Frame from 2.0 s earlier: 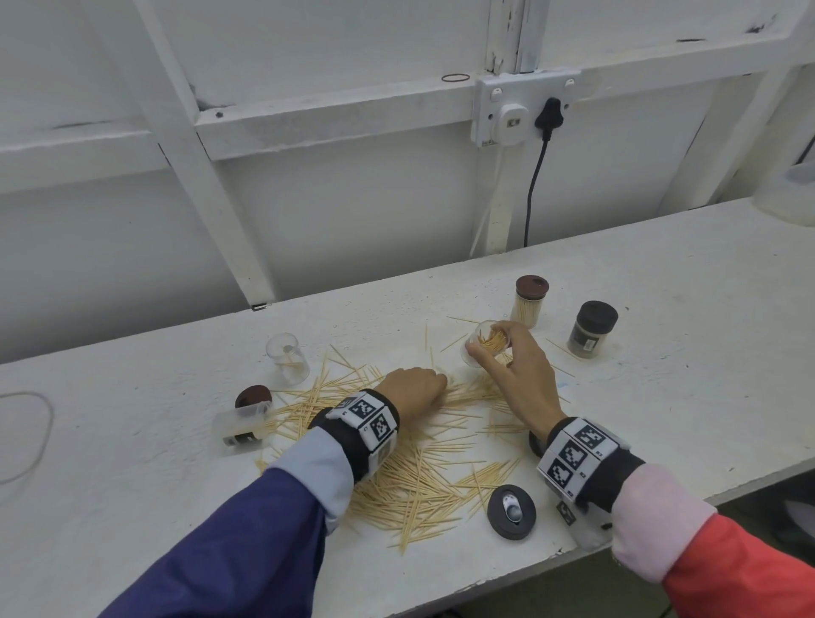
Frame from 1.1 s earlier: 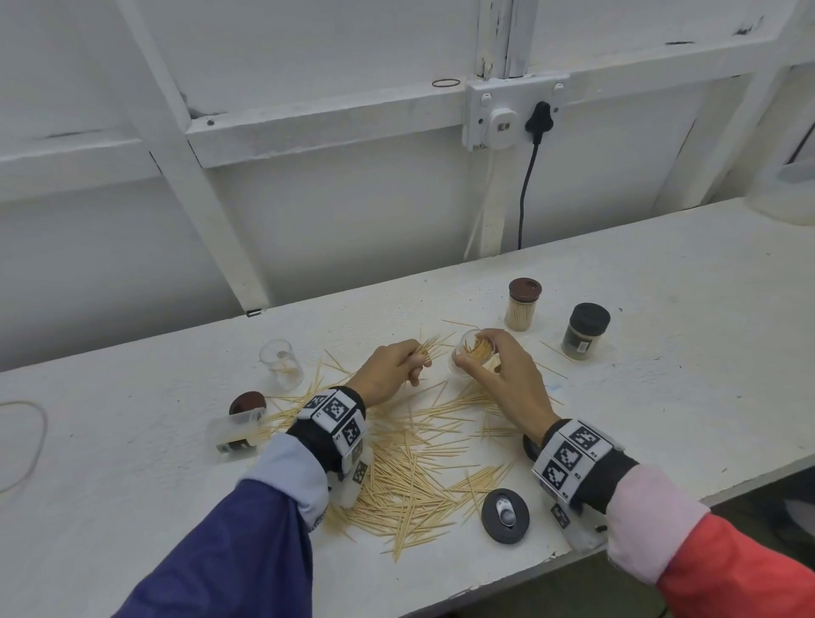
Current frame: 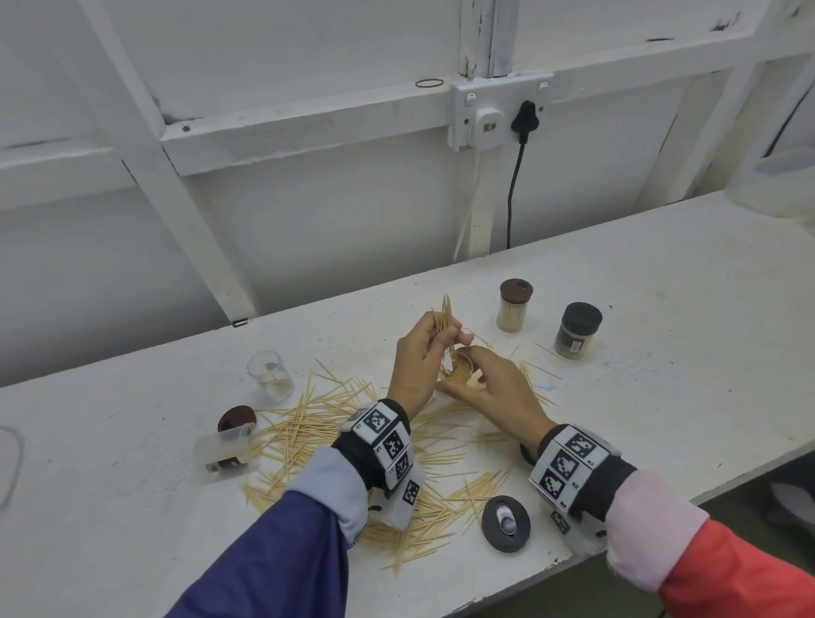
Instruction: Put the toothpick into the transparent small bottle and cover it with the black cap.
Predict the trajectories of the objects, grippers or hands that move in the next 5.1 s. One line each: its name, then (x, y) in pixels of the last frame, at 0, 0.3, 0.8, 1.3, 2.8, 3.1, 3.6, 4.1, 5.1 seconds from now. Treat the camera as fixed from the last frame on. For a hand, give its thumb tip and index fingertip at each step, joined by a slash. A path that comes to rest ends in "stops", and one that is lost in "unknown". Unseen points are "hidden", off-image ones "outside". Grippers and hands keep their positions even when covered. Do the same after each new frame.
small transparent bottle: (461, 367) (463, 368) (462, 368) (460, 368) (472, 378) (470, 378) (456, 368) (460, 367) (443, 386)
bunch of toothpicks: (444, 321) (451, 337) (457, 339) (450, 331) hidden hidden hidden hidden hidden
left hand: (451, 328)/(457, 329) (454, 339)/(461, 340) (462, 344)/(464, 344) (453, 339)/(461, 339) (469, 355)/(463, 331) (466, 354)/(478, 337) (445, 337)/(441, 323) (436, 336)/(436, 333) (429, 339)/(444, 358)
right hand: (440, 381)/(449, 352) (440, 377)/(449, 345) (441, 379)/(449, 363) (438, 379)/(450, 366) (454, 383)/(448, 367) (446, 383)/(456, 377) (438, 385)/(443, 347) (462, 386)/(451, 341) (432, 421)/(425, 364)

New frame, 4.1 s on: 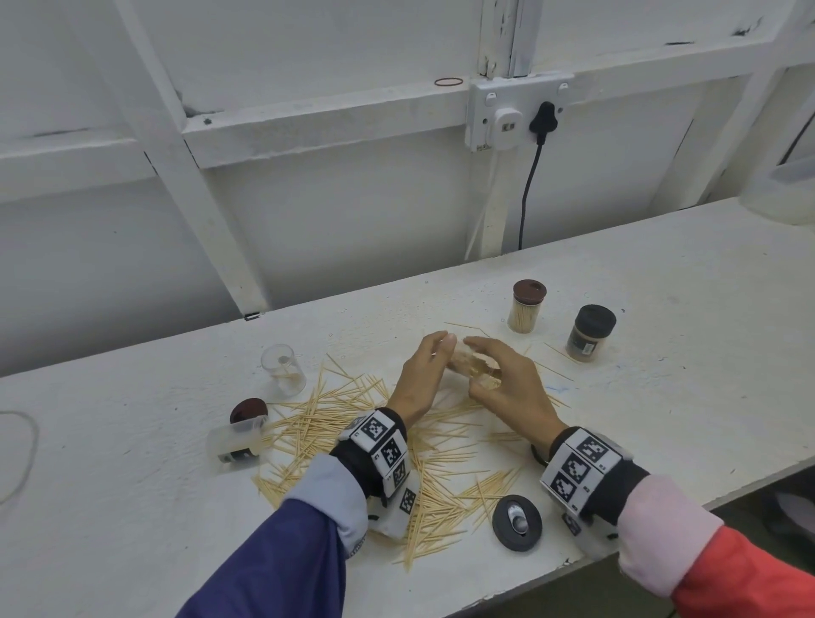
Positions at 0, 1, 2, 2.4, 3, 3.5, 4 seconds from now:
small transparent bottle: (472, 366) (457, 384) (465, 373) (465, 375) (466, 374) stops
bunch of toothpicks: hidden hidden hidden hidden (425, 407) (419, 399) (418, 389)
left hand: (450, 334)/(449, 331) (442, 337)/(456, 357) (414, 482)/(432, 401) (422, 446)/(430, 397) (418, 411)/(415, 409) (408, 395)/(394, 404) (408, 390)/(399, 400)
right hand: (474, 384)/(464, 340) (445, 419)/(438, 361) (455, 394)/(457, 358) stops

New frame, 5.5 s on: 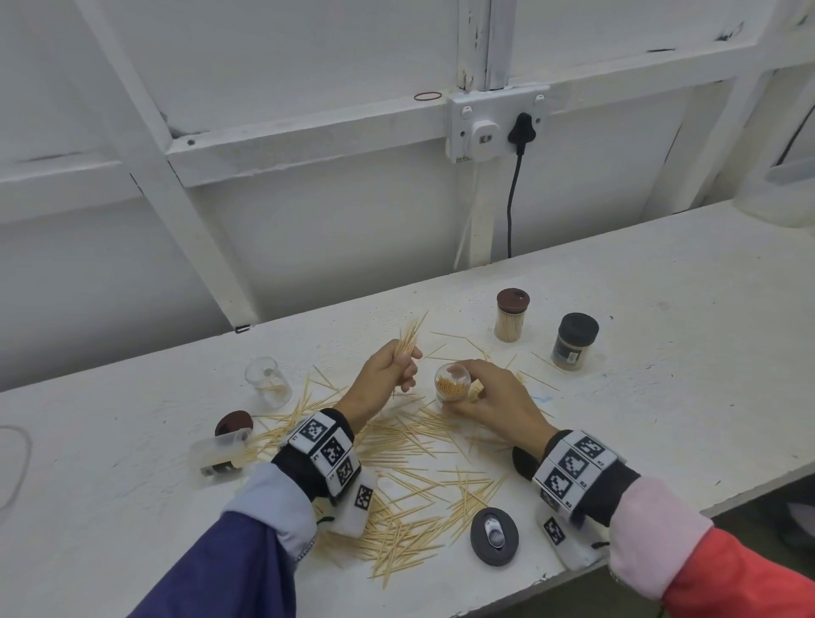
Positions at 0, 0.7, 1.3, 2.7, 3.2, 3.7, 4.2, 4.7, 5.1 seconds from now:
small transparent bottle: (453, 384) (448, 391) (450, 387) (438, 403) (439, 391) (440, 377) (442, 384) (444, 379) (442, 386)
bunch of toothpicks: (407, 340) (429, 317) (436, 335) hidden hidden hidden hidden hidden hidden
left hand: (406, 349)/(418, 359) (437, 324)/(448, 339) (442, 347)/(457, 351) (439, 362)/(448, 359) (436, 374)/(451, 352) (438, 377)/(422, 350) (426, 366)/(421, 342) (419, 355)/(429, 346) (434, 357)/(439, 349)
right hand: (443, 404)/(447, 370) (438, 411)/(441, 382) (434, 408)/(436, 382) (421, 421)/(424, 392) (423, 412)/(426, 381) (425, 398)/(440, 365) (433, 396)/(430, 357) (438, 393)/(441, 358) (424, 409)/(435, 356)

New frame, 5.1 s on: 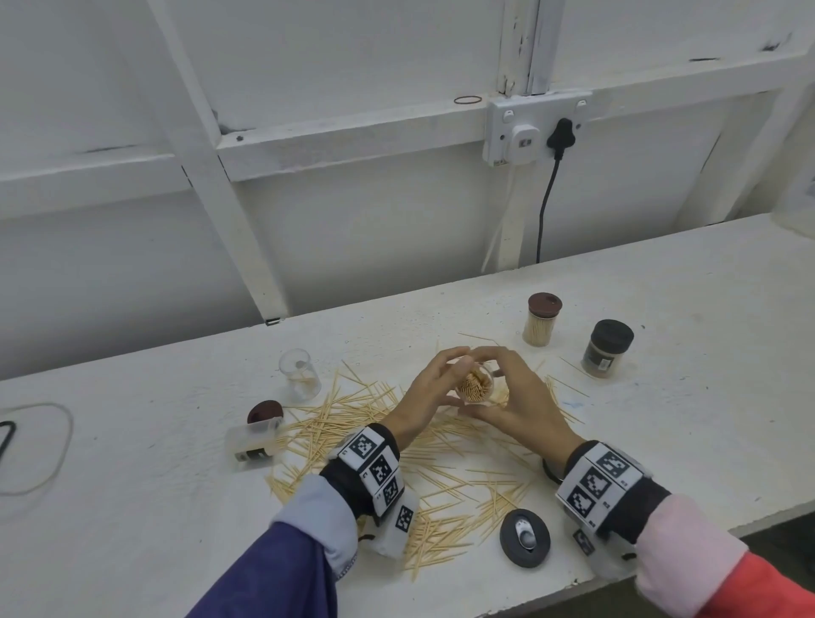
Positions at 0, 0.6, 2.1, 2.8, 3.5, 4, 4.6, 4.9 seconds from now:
small transparent bottle: (475, 385) (498, 368) (478, 382) (480, 382) (480, 381) (482, 377) (473, 388) (470, 391)
bunch of toothpicks: hidden hidden hidden (447, 430) (443, 409) (433, 380) (435, 310) (463, 320)
left hand: (470, 355)/(472, 349) (470, 356)/(475, 346) (446, 456)/(457, 398) (443, 426)/(442, 423) (439, 406)/(439, 411) (425, 381)/(423, 401) (436, 315)/(450, 329) (469, 324)/(482, 331)
right hand: (457, 407)/(469, 355) (469, 385)/(502, 359) (459, 399)/(467, 365) (464, 402)/(470, 365) (463, 399)/(471, 361) (464, 396)/(473, 360) (456, 408)/(464, 369) (452, 412)/(459, 369)

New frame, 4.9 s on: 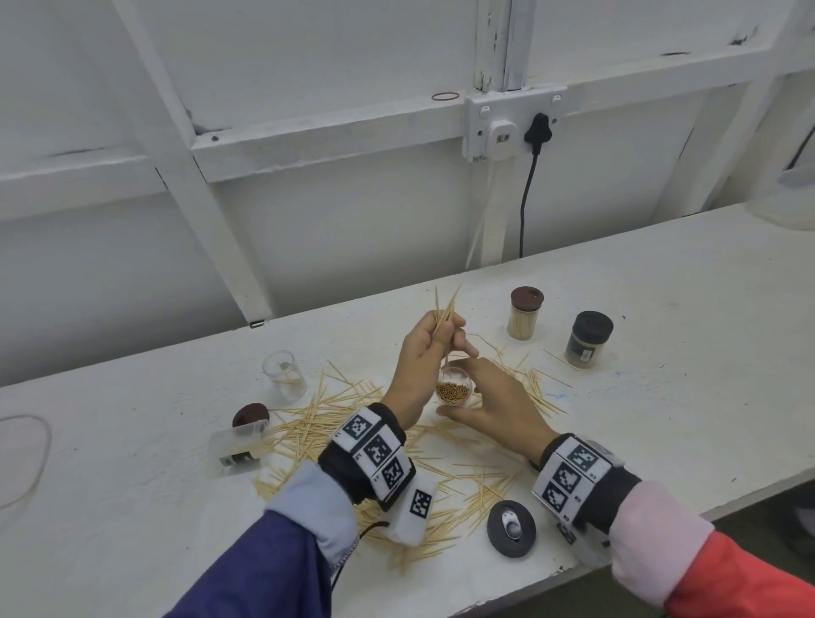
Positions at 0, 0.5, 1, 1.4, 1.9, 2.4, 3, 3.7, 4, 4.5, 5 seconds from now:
small transparent bottle: (455, 386) (459, 385) (461, 383) (466, 381) (467, 378) (469, 379) (471, 377) (469, 377) (470, 380) (469, 381) (468, 389)
bunch of toothpicks: (444, 316) (454, 328) (456, 338) (454, 346) hidden hidden hidden hidden hidden hidden hidden
left hand: (450, 320)/(464, 326) (462, 335)/(475, 344) (465, 343)/(480, 341) (465, 352)/(475, 354) (460, 348)/(484, 344) (473, 344)/(497, 340) (486, 377)/(492, 358) (480, 363)/(460, 355) (480, 365)/(471, 371) (475, 377)/(474, 367) (466, 358)/(480, 338)
right hand: (438, 408)/(444, 364) (437, 403)/(446, 348) (437, 401)/(448, 349) (440, 398)/(450, 352) (445, 395)/(454, 366) (445, 394)/(449, 362) (450, 390)/(453, 360) (451, 394)/(459, 367) (448, 395)/(456, 369) (448, 394)/(456, 366) (445, 404)/(450, 378)

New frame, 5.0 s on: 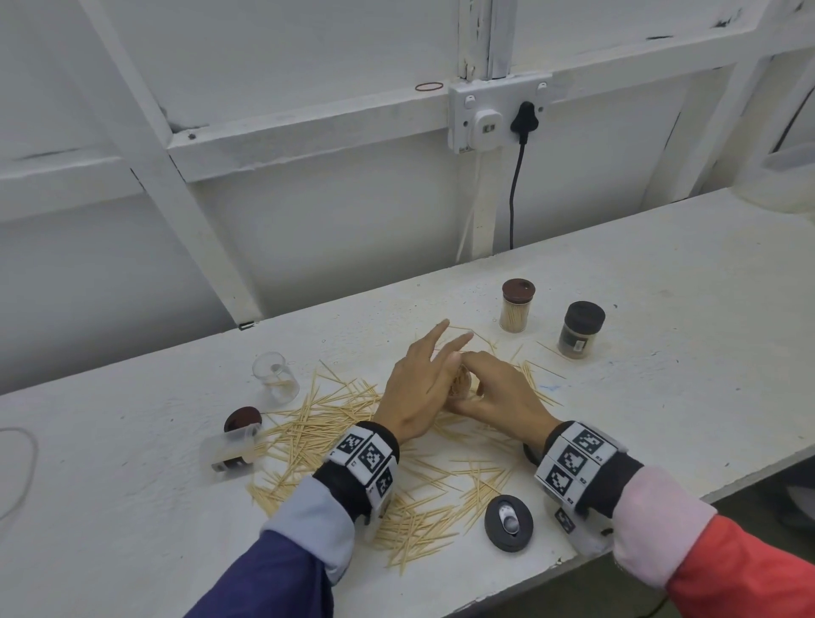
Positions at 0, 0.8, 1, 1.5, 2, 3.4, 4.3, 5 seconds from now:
small transparent bottle: (461, 385) (460, 380) (458, 381) (453, 386) (445, 387) (443, 388) (443, 392) (451, 385)
bunch of toothpicks: hidden hidden hidden hidden (366, 416) (386, 405) (420, 323) (437, 354)
left hand: (458, 354)/(471, 332) (461, 354)/(465, 346) (464, 355)/(465, 351) (441, 370)/(443, 348) (373, 449)/(359, 387) (386, 405)/(378, 418) (425, 330)/(439, 335) (440, 352)/(458, 357)
right hand: (439, 401)/(443, 374) (438, 398)/(442, 362) (438, 401)/(438, 361) (432, 407)/(435, 369) (430, 412)/(433, 372) (429, 413)/(432, 373) (428, 417)/(430, 364) (429, 408)/(431, 364)

